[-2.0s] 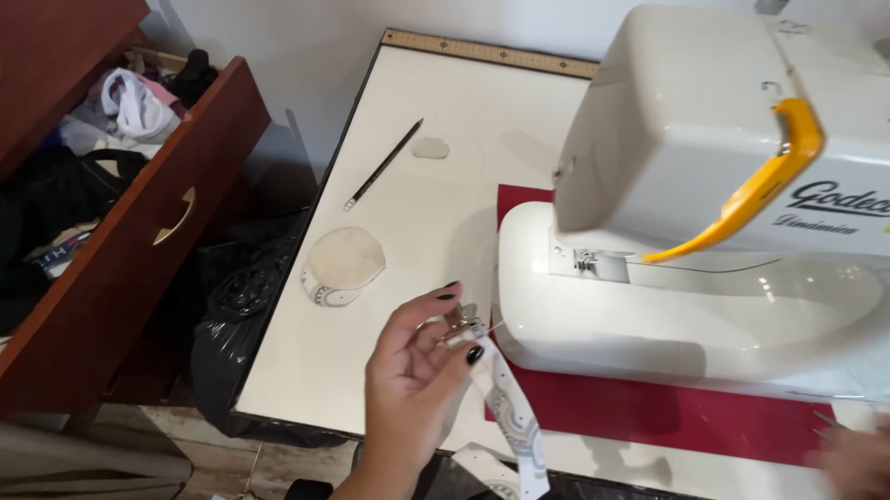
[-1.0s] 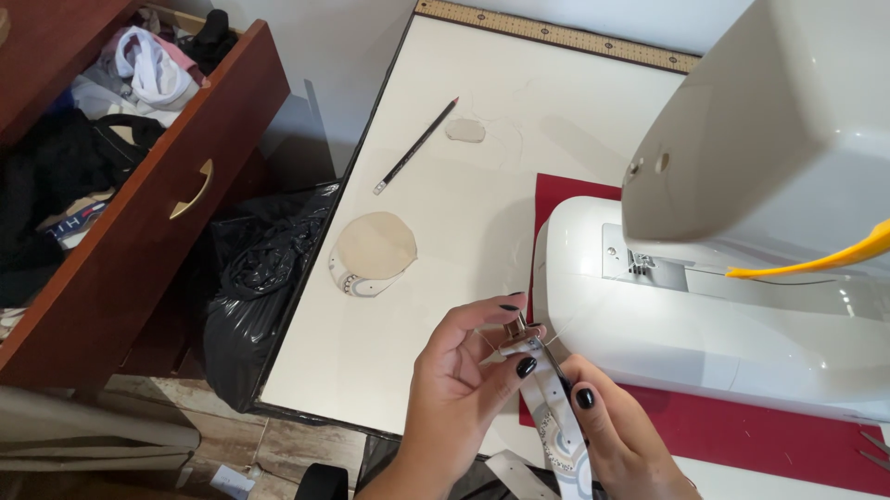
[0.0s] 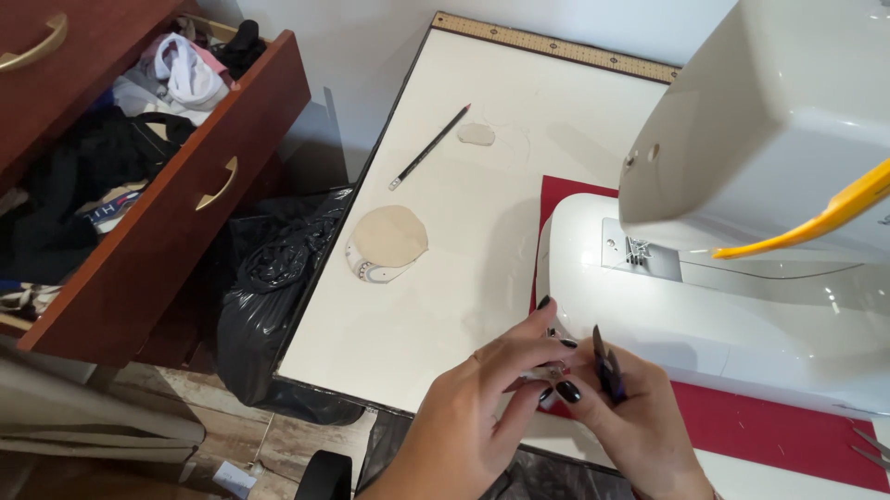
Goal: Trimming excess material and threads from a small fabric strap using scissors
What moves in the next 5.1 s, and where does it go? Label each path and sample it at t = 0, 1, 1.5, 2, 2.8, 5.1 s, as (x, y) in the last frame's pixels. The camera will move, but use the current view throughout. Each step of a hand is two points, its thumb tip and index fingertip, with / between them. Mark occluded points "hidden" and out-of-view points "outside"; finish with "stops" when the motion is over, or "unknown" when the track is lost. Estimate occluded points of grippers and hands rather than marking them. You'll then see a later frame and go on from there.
white patterned fabric strap with metal clip: (551, 378) (572, 470) (561, 450) (559, 429) (730, 465) (589, 476)
blue thread snips: (608, 369) (652, 389) (687, 454) (624, 439) outside hidden
left hand: (537, 386)/(566, 347) (553, 468)/(556, 466) outside (544, 417)/(538, 410) outside (565, 454)/(583, 402)
right hand: (557, 377)/(548, 368) (602, 399)/(607, 426) (619, 427)/(608, 426) (556, 449)/(584, 454) (720, 446)/(712, 449) unknown

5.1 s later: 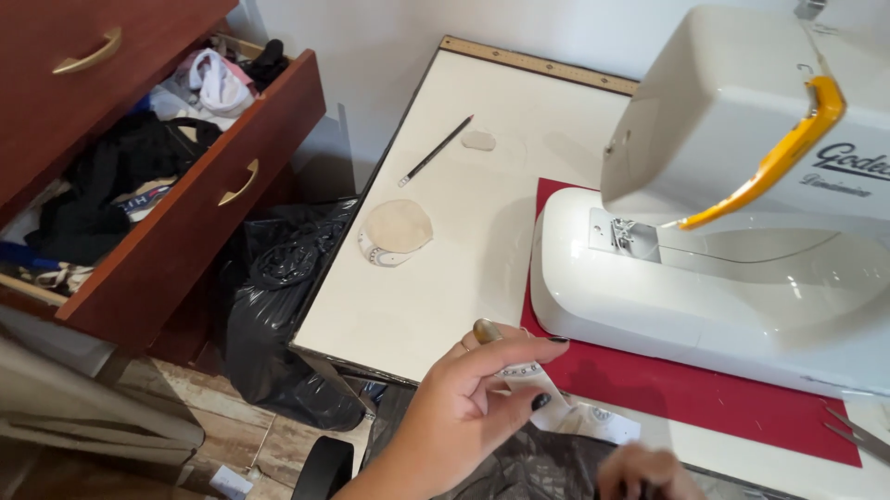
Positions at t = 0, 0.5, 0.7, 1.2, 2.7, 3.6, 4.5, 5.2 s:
white patterned fabric strap with metal clip: (563, 411) (560, 425) (559, 432) (566, 443) (558, 448) (500, 389) (545, 346) (555, 336)
blue thread snips: hidden (609, 400) (604, 400) (605, 410) (674, 376) (555, 461) (682, 425) (704, 409)
left hand: (543, 394)/(560, 350) (548, 410)/(590, 374) (560, 420)/(598, 381) (560, 433)/(601, 388) (547, 409)/(595, 346) (435, 250)/(512, 214) (420, 266)/(437, 221) (434, 264)/(432, 221)

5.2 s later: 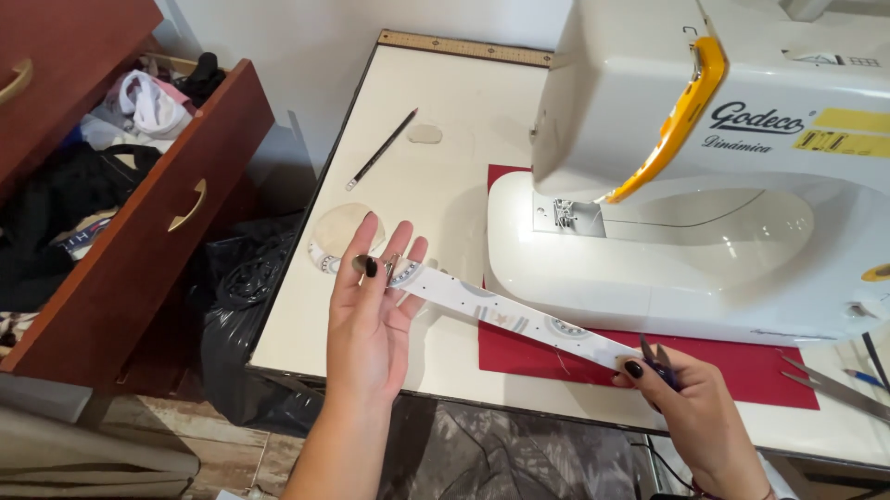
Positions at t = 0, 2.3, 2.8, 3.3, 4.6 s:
white patterned fabric strap with metal clip: (512, 318) (483, 315) (476, 316) (501, 319) (574, 393)
blue thread snips: (661, 369) (741, 376) stops
left hand: (374, 263)/(372, 221) (366, 262)/(391, 215) (360, 258)/(390, 216) (460, 272)/(508, 200) (591, 388)/(593, 375)
right hand: (631, 363)/(617, 369) (776, 449)/(766, 415) unknown

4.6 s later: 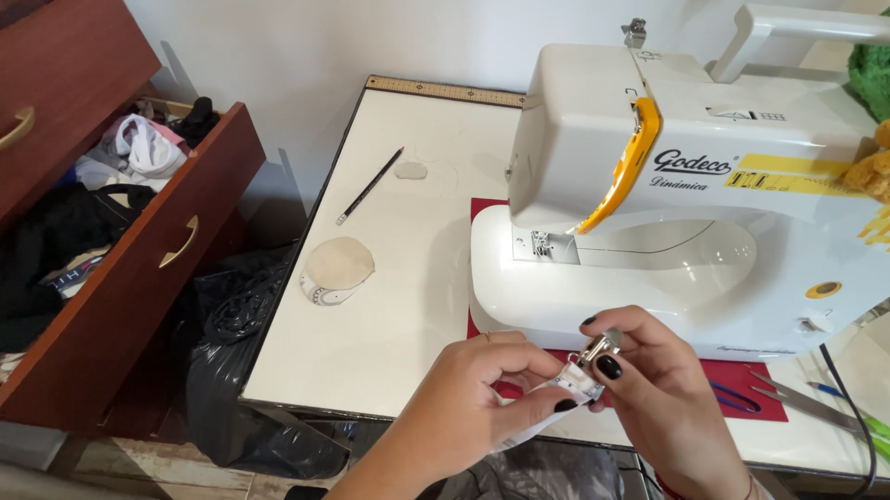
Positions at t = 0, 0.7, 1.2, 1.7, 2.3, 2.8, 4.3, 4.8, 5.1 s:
white patterned fabric strap with metal clip: (556, 403) (558, 405) (532, 401) (503, 395) (502, 391) (502, 404) (496, 409) (494, 420) (493, 416)
blue thread snips: (730, 397) (730, 397) (714, 387) (697, 386) (623, 412) (620, 396) (600, 400) (606, 400) (574, 425)
left hand: (570, 396)/(572, 385) (577, 418)/(557, 411) (548, 416)/(541, 406) (520, 398)/(510, 393) (518, 401)/(510, 393) (516, 408)/(511, 400) (520, 420)/(505, 425) (512, 425)/(505, 431) (512, 418)/(502, 431)
right hand: (600, 360)/(585, 332) (580, 386)/(559, 368) (718, 401)/(715, 375) (688, 389)/(669, 365) (552, 397)/(535, 388) (544, 401)/(536, 403) (528, 406)/(525, 413) (588, 421)/(568, 380) (563, 430)/(587, 407)

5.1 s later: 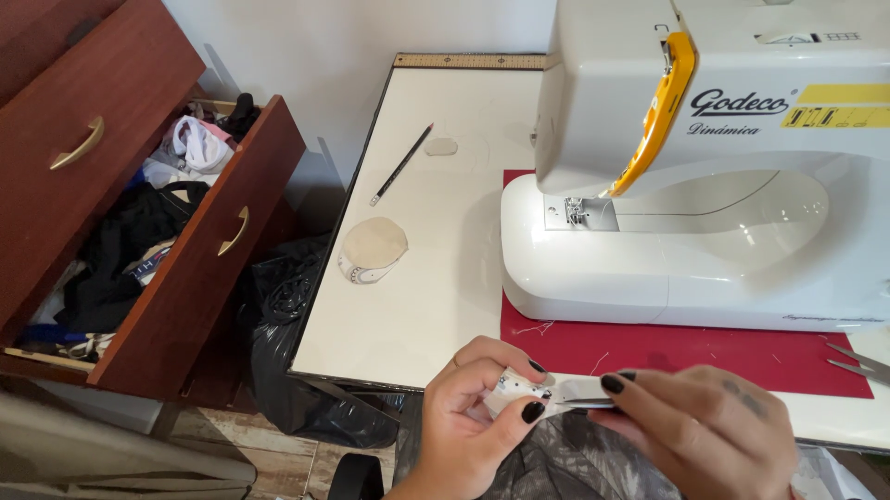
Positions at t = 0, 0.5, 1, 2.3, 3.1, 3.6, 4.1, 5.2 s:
blue thread snips: (601, 403) (588, 398) (585, 400) (596, 409) (616, 422) (622, 428) (604, 390) (650, 386)
left hand: (536, 395)/(528, 409) (538, 397)/(529, 406) (539, 399)/(530, 409) (547, 411)/(535, 421) (537, 414)/(537, 408) (539, 405)/(535, 394) (532, 392)/(535, 376) (538, 388)/(536, 389)
right hand: (594, 409)/(619, 385) (604, 398)/(603, 391) (631, 398)/(605, 389) (635, 434)/(611, 397) (591, 431)/(618, 392) (576, 412)/(565, 392) (562, 386)/(556, 390) (613, 381)/(594, 369)

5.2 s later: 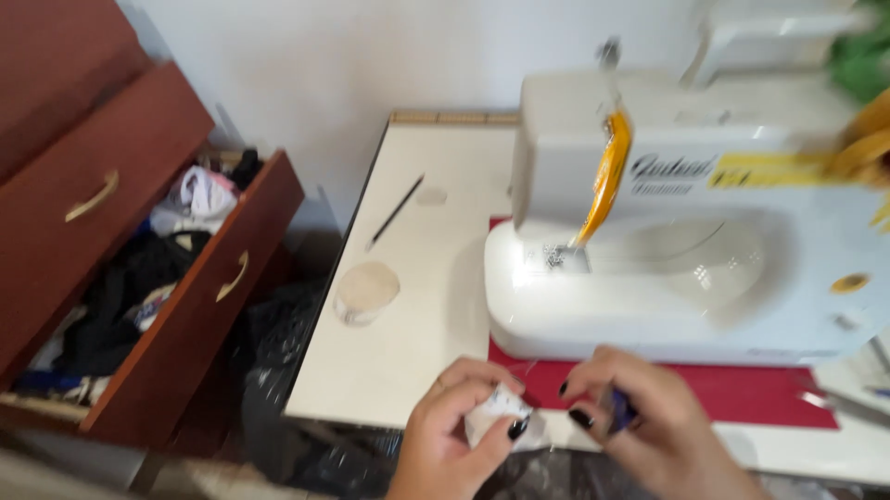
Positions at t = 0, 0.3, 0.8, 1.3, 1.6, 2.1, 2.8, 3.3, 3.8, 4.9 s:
white patterned fabric strap with metal clip: (501, 415) (516, 395) (520, 400) (518, 395) (517, 405) (511, 401) (522, 404) (530, 354) (527, 340) (510, 342)
blue thread snips: (619, 410) (565, 406) (575, 401) (586, 396) (583, 399) (599, 392) (604, 395) (688, 331) (729, 350) (709, 369)
left hand: (516, 414)/(515, 415) (532, 398)/(528, 413) (529, 398)/(543, 398) (528, 393)/(533, 378) (523, 388)/(528, 355) (546, 407)/(537, 392) (546, 411)/(542, 391) (471, 374)/(471, 383) (410, 344)/(412, 344) (386, 320)/(377, 344)
right hand: (586, 406)/(568, 395) (551, 403)/(549, 404) (554, 417)/(567, 428) (548, 390)/(555, 399) (542, 395)/(524, 389) (574, 390)/(559, 385) (563, 401)/(564, 390) (651, 321)/(645, 326) (693, 332)/(686, 344) (673, 361)/(665, 359)

